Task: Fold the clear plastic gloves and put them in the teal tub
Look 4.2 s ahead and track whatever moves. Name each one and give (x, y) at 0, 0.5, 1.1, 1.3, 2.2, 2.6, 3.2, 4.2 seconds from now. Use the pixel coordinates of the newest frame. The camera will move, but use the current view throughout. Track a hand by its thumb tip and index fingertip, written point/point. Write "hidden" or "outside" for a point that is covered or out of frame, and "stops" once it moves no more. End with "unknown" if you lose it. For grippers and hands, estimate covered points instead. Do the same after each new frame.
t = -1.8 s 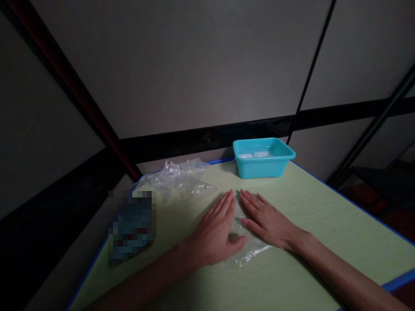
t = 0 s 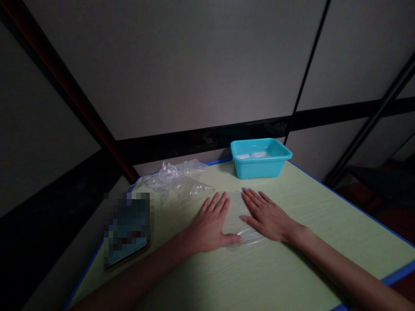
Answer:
clear plastic glove: (235, 223) (236, 218) (233, 218) (238, 216) (239, 217) (239, 216) (239, 218) (234, 200)
left hand: (241, 241)/(231, 200) (239, 237)/(231, 198) (235, 238)/(227, 196) (232, 229)/(223, 191) (224, 199)/(233, 204) (224, 200)/(233, 205) (224, 200)/(233, 205) (215, 198)/(215, 197)

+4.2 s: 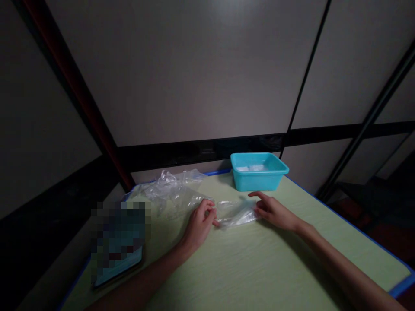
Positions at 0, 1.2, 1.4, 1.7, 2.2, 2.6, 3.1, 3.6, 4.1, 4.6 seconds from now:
left hand: (216, 210)/(216, 209) (206, 204)/(205, 199) (217, 217)/(222, 207) (247, 255)/(254, 229) (251, 266)/(256, 232) (254, 272)/(258, 231) unknown
right hand: (257, 210)/(249, 200) (260, 217)/(254, 205) (264, 223)/(260, 222) (271, 229)/(260, 230) (269, 230)/(258, 232) (270, 222)/(259, 222) (271, 230)/(256, 227) (272, 230)/(258, 231) stops

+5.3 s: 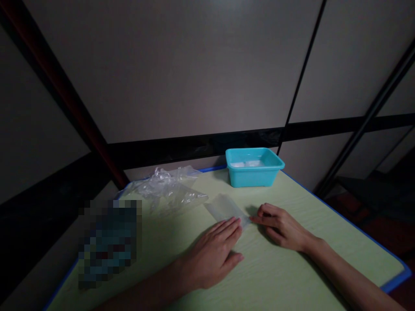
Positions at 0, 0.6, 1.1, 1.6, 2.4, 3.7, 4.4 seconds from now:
left hand: (241, 259)/(246, 230) (241, 260)/(248, 233) (223, 222)/(230, 213) (206, 204)/(209, 201) (225, 236)/(226, 232) (221, 229)/(225, 227) (220, 213)/(219, 204)
right hand: (266, 226)/(248, 223) (258, 234)/(241, 225) (253, 239)/(240, 234) (264, 221)/(253, 220) (253, 233)/(255, 240) (249, 229)/(244, 222) (237, 201)/(239, 205)

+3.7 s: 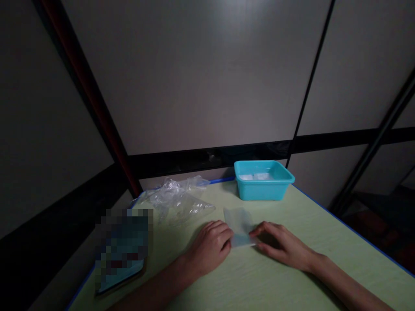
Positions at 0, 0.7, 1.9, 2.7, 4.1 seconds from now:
clear plastic glove: (240, 227) (237, 217) (229, 219) (232, 224) (235, 218)
left hand: (231, 244)/(234, 241) (229, 227)/(228, 216) (226, 223)/(223, 203) (230, 230)/(236, 214) (231, 235)/(232, 217)
right hand: (260, 246)/(254, 237) (246, 215)/(248, 219) (234, 231)/(228, 212) (236, 231)/(230, 209) (246, 225)/(243, 226)

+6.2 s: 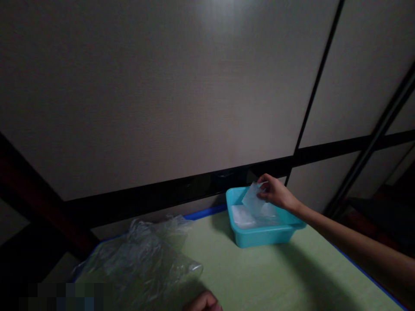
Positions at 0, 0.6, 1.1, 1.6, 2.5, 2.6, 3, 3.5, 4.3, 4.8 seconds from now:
clear plastic glove: (255, 200) (261, 214) (262, 211) (262, 216) stops
clear plastic glove: (165, 270) (165, 270) (165, 270) (165, 270) (158, 283) (169, 279) (201, 299) outside outside outside
right hand: (259, 195)/(259, 184) (267, 223)/(255, 208) (265, 212)/(259, 206) (266, 204)/(260, 199) (218, 308)/(209, 307) (219, 309)/outside (227, 304)/(222, 281) (275, 259)/(248, 259) (262, 291)/(257, 248) outside/(254, 254)

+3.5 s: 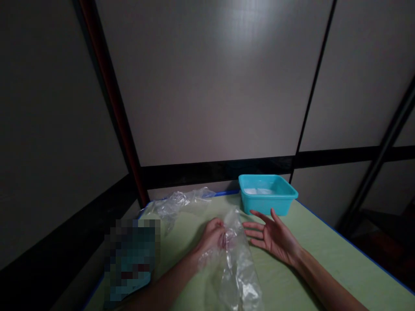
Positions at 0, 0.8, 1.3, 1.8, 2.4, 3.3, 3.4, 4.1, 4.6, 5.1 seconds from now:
clear plastic glove: (235, 259) (238, 264) (244, 274) (247, 273) (256, 273) (242, 281) (241, 281) (240, 269) (254, 275) (251, 275)
left hand: (231, 226)/(227, 225) (233, 240)/(234, 217) (243, 249)/(227, 211) (237, 244)/(225, 209) (222, 248)/(221, 210) (237, 243)/(237, 226) (236, 245)/(235, 225) (225, 237)/(223, 219) (259, 266)/(263, 271) (248, 258)/(251, 250)
right hand: (269, 209)/(251, 212) (258, 221)/(258, 209) (248, 239)/(255, 208) (257, 244)/(255, 214) (273, 241)/(264, 215) (247, 242)/(239, 227) (240, 249)/(234, 228) (251, 249)/(249, 225) (252, 247)/(244, 225) (254, 239)/(247, 221)

